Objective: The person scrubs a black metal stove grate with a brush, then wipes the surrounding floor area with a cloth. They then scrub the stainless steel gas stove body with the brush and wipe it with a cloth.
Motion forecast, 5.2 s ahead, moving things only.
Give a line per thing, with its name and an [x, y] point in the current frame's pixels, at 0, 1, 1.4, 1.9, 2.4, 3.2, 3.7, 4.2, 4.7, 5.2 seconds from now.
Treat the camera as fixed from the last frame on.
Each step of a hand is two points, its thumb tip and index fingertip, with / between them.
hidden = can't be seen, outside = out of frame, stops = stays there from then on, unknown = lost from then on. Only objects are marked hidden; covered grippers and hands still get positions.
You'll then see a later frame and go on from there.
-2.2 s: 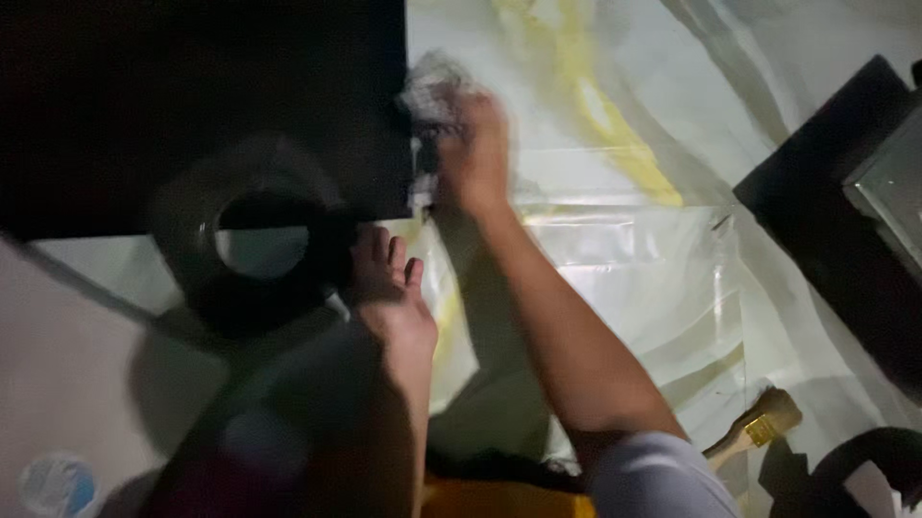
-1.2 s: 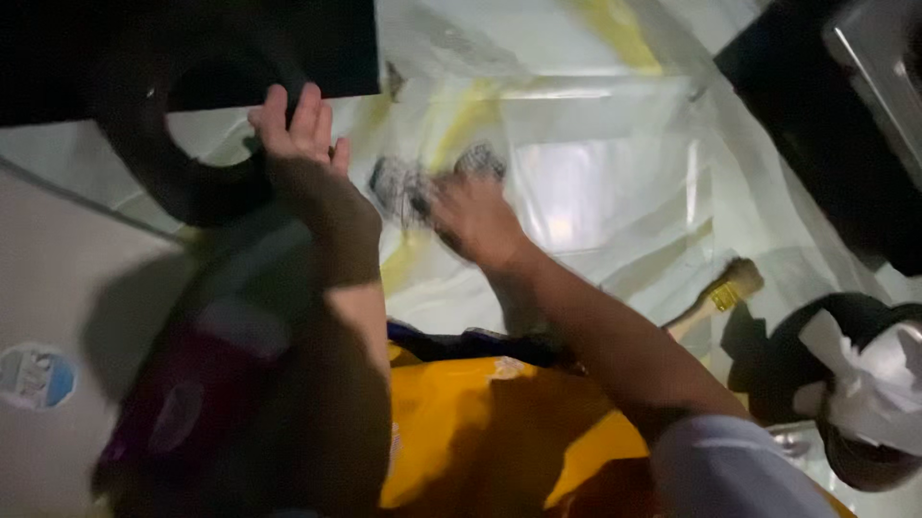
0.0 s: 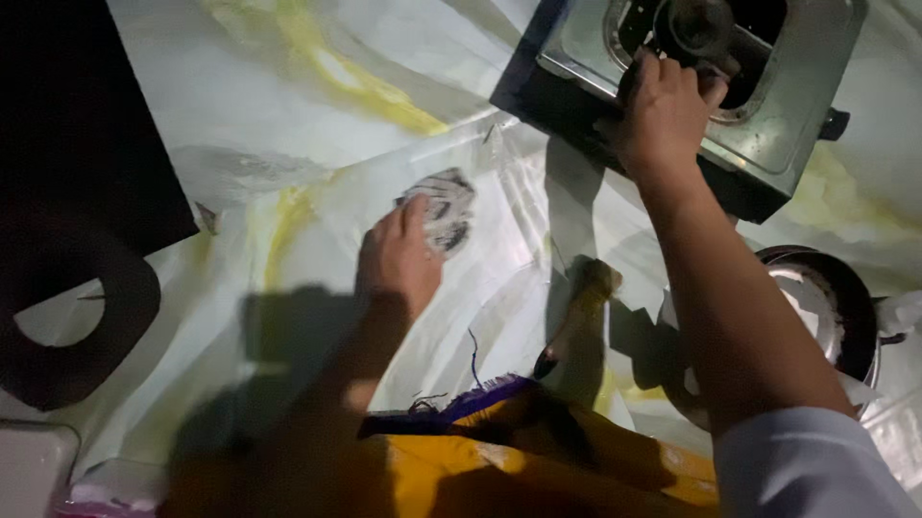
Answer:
checkered cloth: [442, 209] [260, 33] [353, 180] [311, 82] [132, 9] outside [350, 92] [364, 120] [336, 114] [126, 78]
stainless steel gas stove: [699, 72] [625, 22] [625, 22] [625, 22] [625, 22] [625, 22] [625, 22] [786, 36] [625, 81] [444, 180]
left hand: [431, 252]/[420, 200] [277, 74]/[242, 46] [351, 200]/[348, 182] [343, 117]/[331, 85] [170, 56]/[117, 30] outside [346, 109]/[318, 80] [355, 119]/[321, 93] [320, 175]/[322, 153] [161, 154]/[122, 118]
right hand: [604, 126]/[648, 56] [570, 146]/[583, 98] [425, 171]/[422, 128] [402, 170]/[402, 140] [444, 165]/[445, 148] [460, 171]/[462, 157] [622, 127]/[655, 73] [684, 131]/[724, 62] [582, 201]/[577, 132] [442, 276]/[414, 240]

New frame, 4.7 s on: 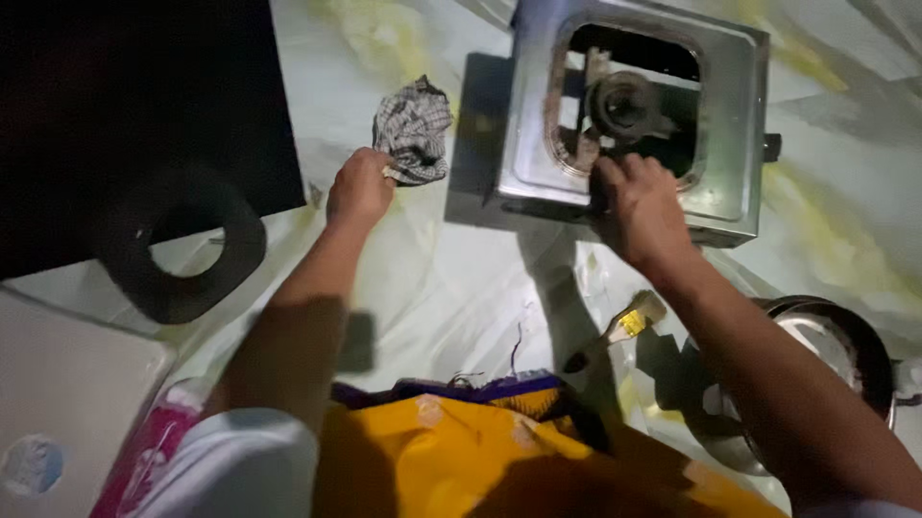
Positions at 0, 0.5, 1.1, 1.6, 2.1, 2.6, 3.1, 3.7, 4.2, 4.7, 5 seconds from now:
checkered cloth: [412, 132] [304, 90] [477, 177] [585, 255] [665, 236] [664, 229] stops
stainless steel gas stove: [634, 115] [491, 180] [481, 202] [455, 203] [460, 204] [462, 199] [462, 199] [469, 198] [485, 196] [475, 192] [475, 192]
wooden-handled paintbrush: [619, 329] [619, 329] [619, 329] [619, 329] [619, 329] [613, 320] [704, 315] [633, 308] [526, 276] [401, 232] [415, 100]
left hand: [391, 181]/[394, 164] [299, 146]/[281, 121] [435, 207]/[427, 187] [498, 299]/[491, 259] [348, 266]/[320, 258] [340, 270]/[317, 258] [311, 269]/[295, 257] [333, 252]/[341, 254] [358, 261]/[372, 266] [329, 268]/[348, 261] [325, 266]/[349, 254]
right hand: [603, 214]/[601, 157] [481, 264]/[462, 231] [457, 281]/[451, 265] [605, 250]/[620, 230] [649, 242]/[685, 221] [631, 320]/[621, 296] [678, 281]/[684, 268] [632, 272]/[624, 265] [530, 266]/[526, 257] [419, 228]/[414, 228] [414, 117]/[415, 109]

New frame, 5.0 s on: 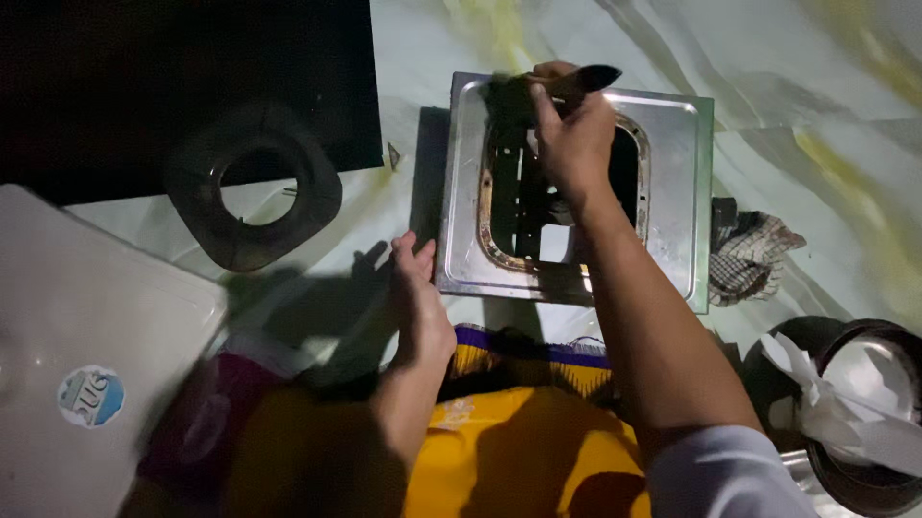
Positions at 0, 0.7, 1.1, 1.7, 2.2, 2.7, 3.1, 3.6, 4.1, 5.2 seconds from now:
wooden-handled paintbrush: [555, 86] [704, 97] [657, 98] [684, 262] [734, 236] [696, 200] [694, 221] [562, 233] [711, 207] [670, 205]
left hand: [396, 244]/[412, 233] [403, 236]/[414, 227] [399, 239]/[410, 226] [432, 233]/[420, 214] [458, 243]/[446, 222] [524, 295]/[506, 252] [518, 290]/[491, 247] [512, 304]/[495, 256] stops
right hand: [525, 102]/[524, 93] [639, 129]/[644, 81] [584, 93]/[587, 80] [624, 229]/[627, 218] [647, 201]/[647, 192] [626, 176]/[633, 168] [616, 196]/[625, 180] [535, 240]/[533, 208] [646, 175]/[651, 173] [627, 191]/[632, 182]

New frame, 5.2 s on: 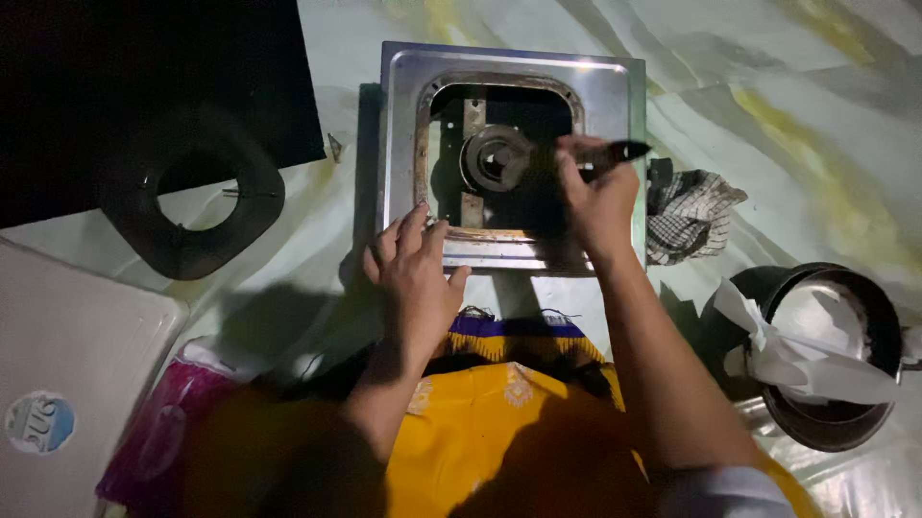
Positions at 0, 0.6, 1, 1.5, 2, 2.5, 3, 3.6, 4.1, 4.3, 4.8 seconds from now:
wooden-handled paintbrush: [569, 154] [446, 187] [552, 170] [483, 297] [448, 250] [444, 168] [453, 101] [393, 62] [541, 83] [520, 88] [664, 178]
left hand: [465, 275]/[443, 226] [463, 279]/[441, 239] [467, 280]/[449, 232] [342, 244]/[327, 233] [309, 266]/[330, 246] [320, 260]/[347, 238] [369, 239]/[362, 223] [373, 243]/[363, 224] [368, 246]/[348, 228] [382, 251]/[353, 229] [481, 305]/[463, 243]
right hand: [567, 154]/[572, 144] [453, 201]/[441, 176] [545, 177]/[537, 154] [491, 333]/[483, 288] [449, 254]/[445, 242] [441, 164]/[438, 157] [435, 102]/[433, 97] [383, 64]/[384, 36] [534, 73]/[540, 52] [519, 95]/[522, 71] [654, 188]/[644, 164]

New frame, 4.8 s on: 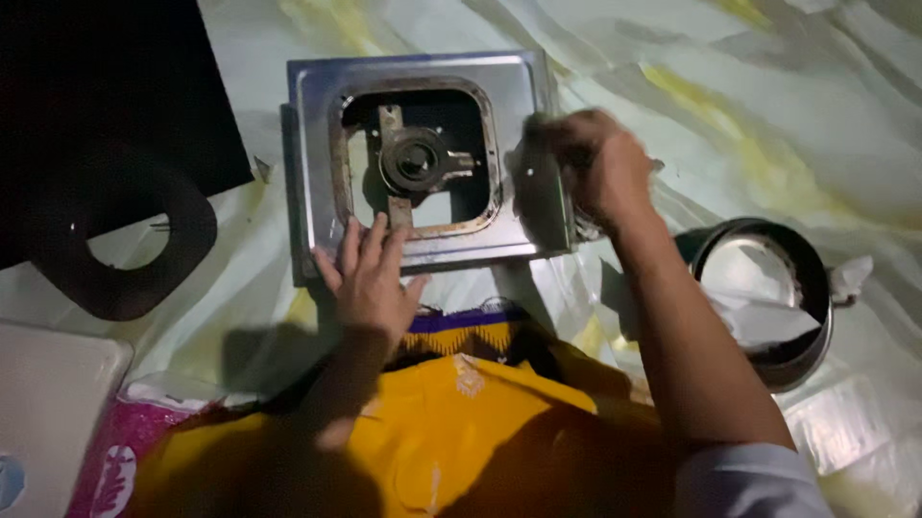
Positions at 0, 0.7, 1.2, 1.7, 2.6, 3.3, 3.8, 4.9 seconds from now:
wooden-handled paintbrush: [562, 141] [542, 284] [499, 282] [424, 279] [554, 200] [575, 222] [518, 170] [475, 191]
left hand: [425, 282]/[399, 227] [413, 266]/[389, 212] [335, 250]/[300, 221] [266, 248]/[269, 234] [413, 281]/[354, 224] [446, 292]/[422, 244] [456, 283]/[423, 241] [444, 287]/[425, 250]
right hand: [556, 151]/[542, 131] [536, 306]/[537, 272] [501, 307]/[490, 267] [432, 299]/[419, 268] [548, 194]/[546, 180] [571, 216]/[574, 197] [505, 167]/[504, 162] [459, 186]/[463, 172]

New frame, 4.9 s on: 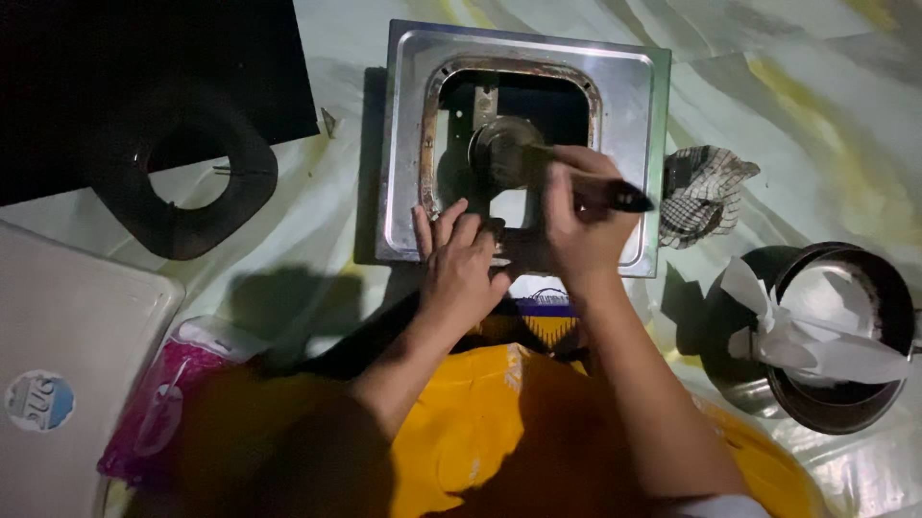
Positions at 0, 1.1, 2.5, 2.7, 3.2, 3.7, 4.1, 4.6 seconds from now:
wooden-handled paintbrush: [569, 174] [621, 156] [566, 186] [595, 169] [586, 101] [609, 125] [571, 177] [687, 183]
left hand: [507, 272]/[492, 230] [516, 269]/[493, 225] [517, 271]/[494, 225] [518, 271]/[494, 225] [518, 272]/[493, 225] [519, 272]/[493, 225] [517, 272]/[494, 223] [502, 216]/[467, 152]
right hand: [552, 167]/[559, 150] [606, 150]/[607, 141] [566, 175]/[563, 167] [585, 162]/[585, 153] [568, 93]/[572, 86] [591, 115]/[588, 113] [570, 162]/[567, 159] [692, 173]/[687, 164]

